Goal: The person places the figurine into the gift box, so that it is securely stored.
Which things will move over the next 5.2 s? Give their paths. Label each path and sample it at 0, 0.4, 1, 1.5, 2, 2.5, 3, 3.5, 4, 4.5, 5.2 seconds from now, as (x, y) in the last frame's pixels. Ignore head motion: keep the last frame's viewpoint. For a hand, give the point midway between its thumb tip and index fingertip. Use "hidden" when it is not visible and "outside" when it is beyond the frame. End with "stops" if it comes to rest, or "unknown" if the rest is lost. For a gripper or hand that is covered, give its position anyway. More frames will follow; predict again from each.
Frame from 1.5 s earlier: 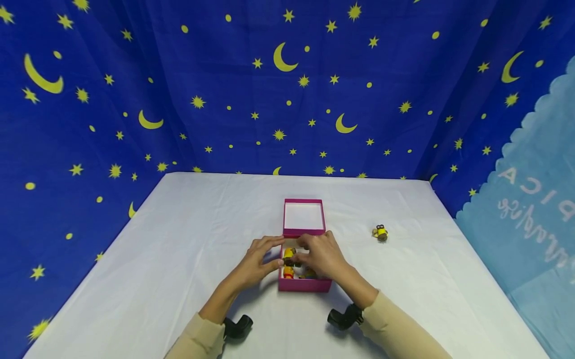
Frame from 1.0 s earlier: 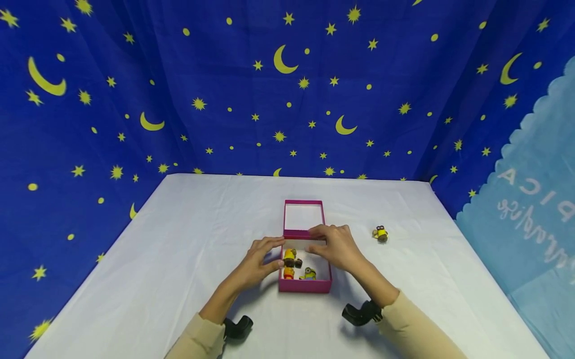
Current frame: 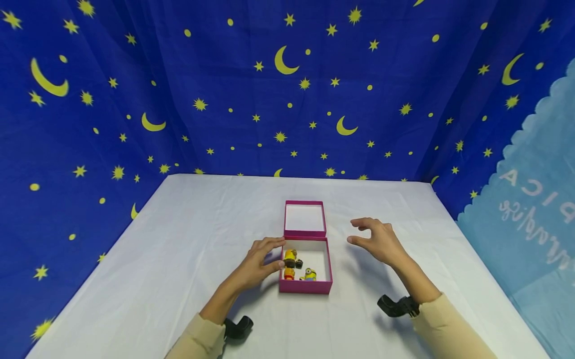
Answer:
yellow minion figurine: (381, 234) (381, 234) (381, 234) (381, 234) (381, 234) (382, 234) (382, 234) (380, 234) (377, 233) (368, 231) (348, 234)
right hand: (348, 231) (362, 228) (374, 226) (379, 228) (381, 232) (381, 234) (381, 234) (379, 234) (376, 233) (366, 231) (346, 235)

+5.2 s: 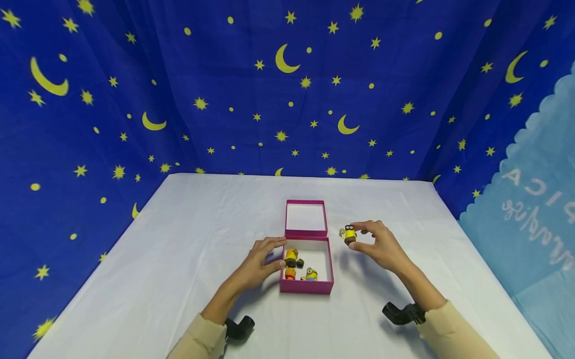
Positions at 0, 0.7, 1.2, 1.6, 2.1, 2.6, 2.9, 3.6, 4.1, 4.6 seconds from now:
yellow minion figurine: (349, 234) (327, 243) (318, 247) (315, 250) (314, 255) (313, 257) stops
left hand: (284, 253) (284, 253) (284, 253) (284, 253) (284, 252) (284, 253) (284, 253) (284, 253) (284, 253) (279, 238)
right hand: (347, 235) (324, 244) (315, 248) (312, 252) (311, 257) (311, 259) (311, 260) (311, 260) (314, 248) (323, 227)

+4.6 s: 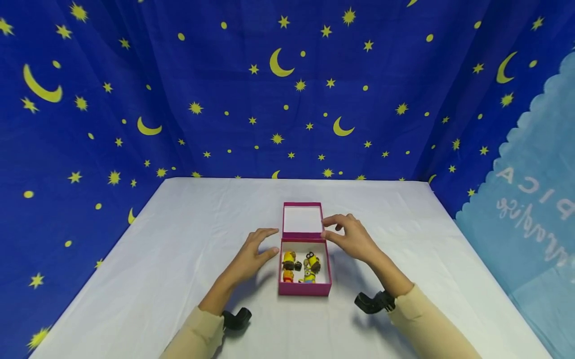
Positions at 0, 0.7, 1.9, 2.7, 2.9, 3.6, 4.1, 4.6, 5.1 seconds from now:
pink gift box lid: (303, 220) (303, 220) (303, 220) (303, 220) (303, 220) (302, 213) (305, 210) stops
left hand: (276, 240) (269, 228) (276, 218) (280, 221) (280, 220) (278, 215) stops
right hand: (319, 229) (325, 217) (324, 222) (322, 224) (322, 224) (322, 219) (326, 217) stops

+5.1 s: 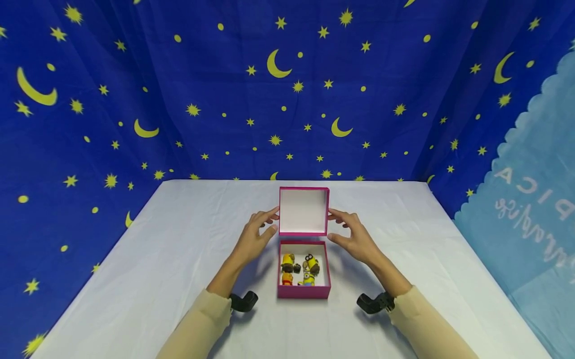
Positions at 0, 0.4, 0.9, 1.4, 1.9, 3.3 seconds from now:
pink gift box lid: (304, 211) (304, 213) (304, 220) (306, 232) (305, 242) hidden
left hand: (276, 217) (274, 221) (272, 228) (273, 237) (274, 247) unknown
right hand: (325, 223) (327, 224) (329, 229) (331, 237) (331, 246) unknown

